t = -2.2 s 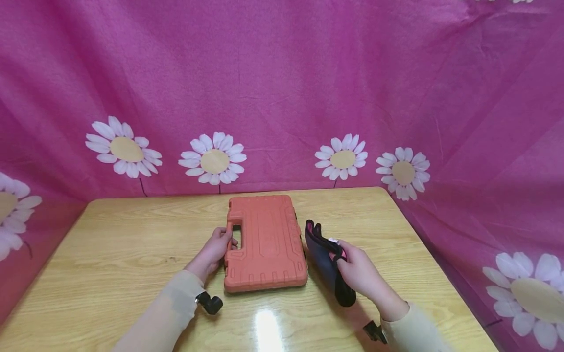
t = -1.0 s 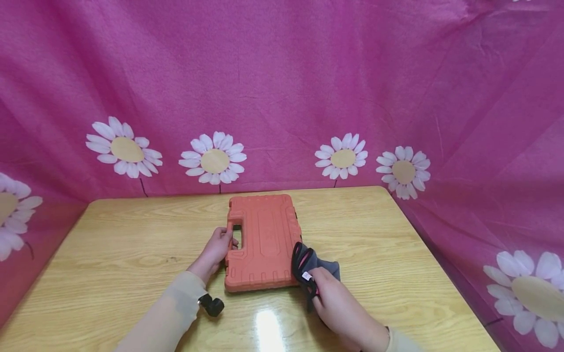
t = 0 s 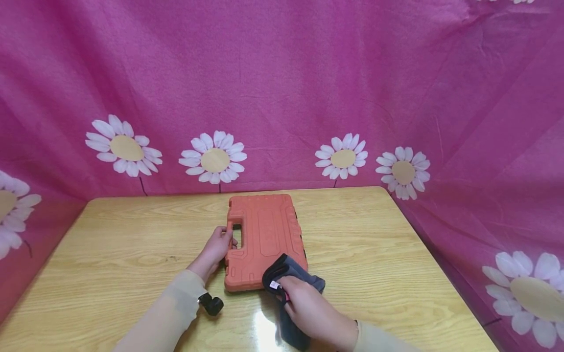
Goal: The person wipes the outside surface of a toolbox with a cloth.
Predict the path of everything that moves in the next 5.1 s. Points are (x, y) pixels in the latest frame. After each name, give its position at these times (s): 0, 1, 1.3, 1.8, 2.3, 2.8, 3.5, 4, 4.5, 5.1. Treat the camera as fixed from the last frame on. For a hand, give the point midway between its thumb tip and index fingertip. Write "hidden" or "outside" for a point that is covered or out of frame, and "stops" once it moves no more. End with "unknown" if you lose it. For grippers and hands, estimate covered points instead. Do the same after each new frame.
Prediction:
folded gray cloth with black trim: (293, 293) (257, 297) (254, 298) (253, 298) (262, 299) (297, 244) (335, 206) (346, 205) stops
left hand: (237, 228) (237, 228) (237, 228) (237, 228) (237, 228) (237, 228) (234, 229) (233, 240) (239, 251) (238, 246)
right hand: (282, 288) (250, 295) (246, 295) (245, 296) (259, 277) (307, 222) (353, 186) (366, 191) stops

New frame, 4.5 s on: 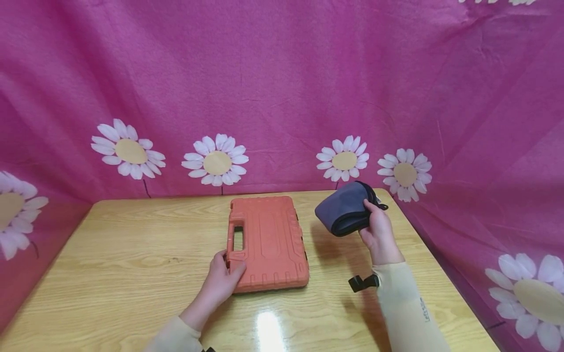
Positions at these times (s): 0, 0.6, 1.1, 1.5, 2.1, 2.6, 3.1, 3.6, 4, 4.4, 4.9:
left hand: (240, 252) (240, 248) (236, 241) (234, 239) (232, 234) (224, 238) (222, 251) (226, 252) (226, 252) (224, 245) (222, 233)

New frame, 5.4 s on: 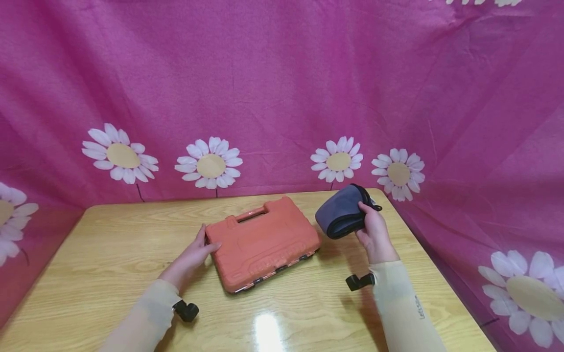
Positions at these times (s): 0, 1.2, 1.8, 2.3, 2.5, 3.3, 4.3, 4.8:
left hand: (217, 230) (221, 228) (222, 225) (222, 223) (221, 222) (221, 222) (235, 212) (258, 212)

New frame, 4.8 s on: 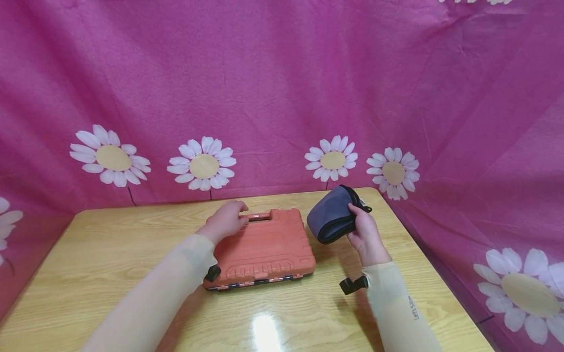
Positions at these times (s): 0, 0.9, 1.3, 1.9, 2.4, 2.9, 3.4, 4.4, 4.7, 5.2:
orange and black plastic toolbox: (258, 248) (257, 246) (257, 246) (256, 246) (255, 244) (249, 237) (248, 229) (249, 216) (249, 218) (249, 223)
left hand: (252, 213) (255, 213) (252, 215) (253, 215) (252, 210) (248, 196) (251, 191) (259, 195) (261, 203) (262, 216)

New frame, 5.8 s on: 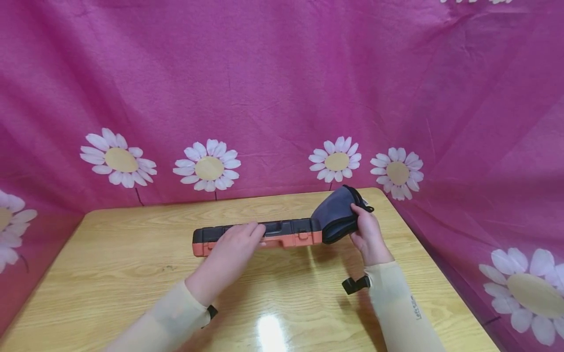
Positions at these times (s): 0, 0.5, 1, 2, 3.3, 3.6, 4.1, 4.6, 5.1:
orange and black plastic toolbox: (257, 236) (260, 241) (262, 247) (264, 251) stops
folded gray cloth with black trim: (337, 214) (336, 214) (336, 215) (335, 216) (332, 213) (326, 209) (307, 207) (272, 223) (254, 226)
left hand: (269, 240) (271, 259) (274, 271) (275, 278) (216, 235) stops
right hand: (354, 201) (353, 201) (352, 201) (351, 202) (348, 198) (340, 194) (315, 190) (271, 207) (246, 227)

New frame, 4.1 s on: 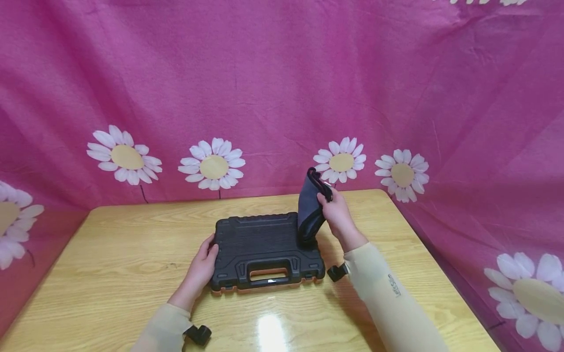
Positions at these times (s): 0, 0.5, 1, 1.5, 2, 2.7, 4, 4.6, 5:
folded gray cloth with black trim: (311, 207) (276, 223) (258, 225) (252, 225) (249, 225) (254, 239) (257, 274) (259, 261) (259, 247)
right hand: (320, 190) (276, 207) (250, 226) (239, 228) (236, 228) (242, 250) (239, 288) (245, 269) (248, 254)

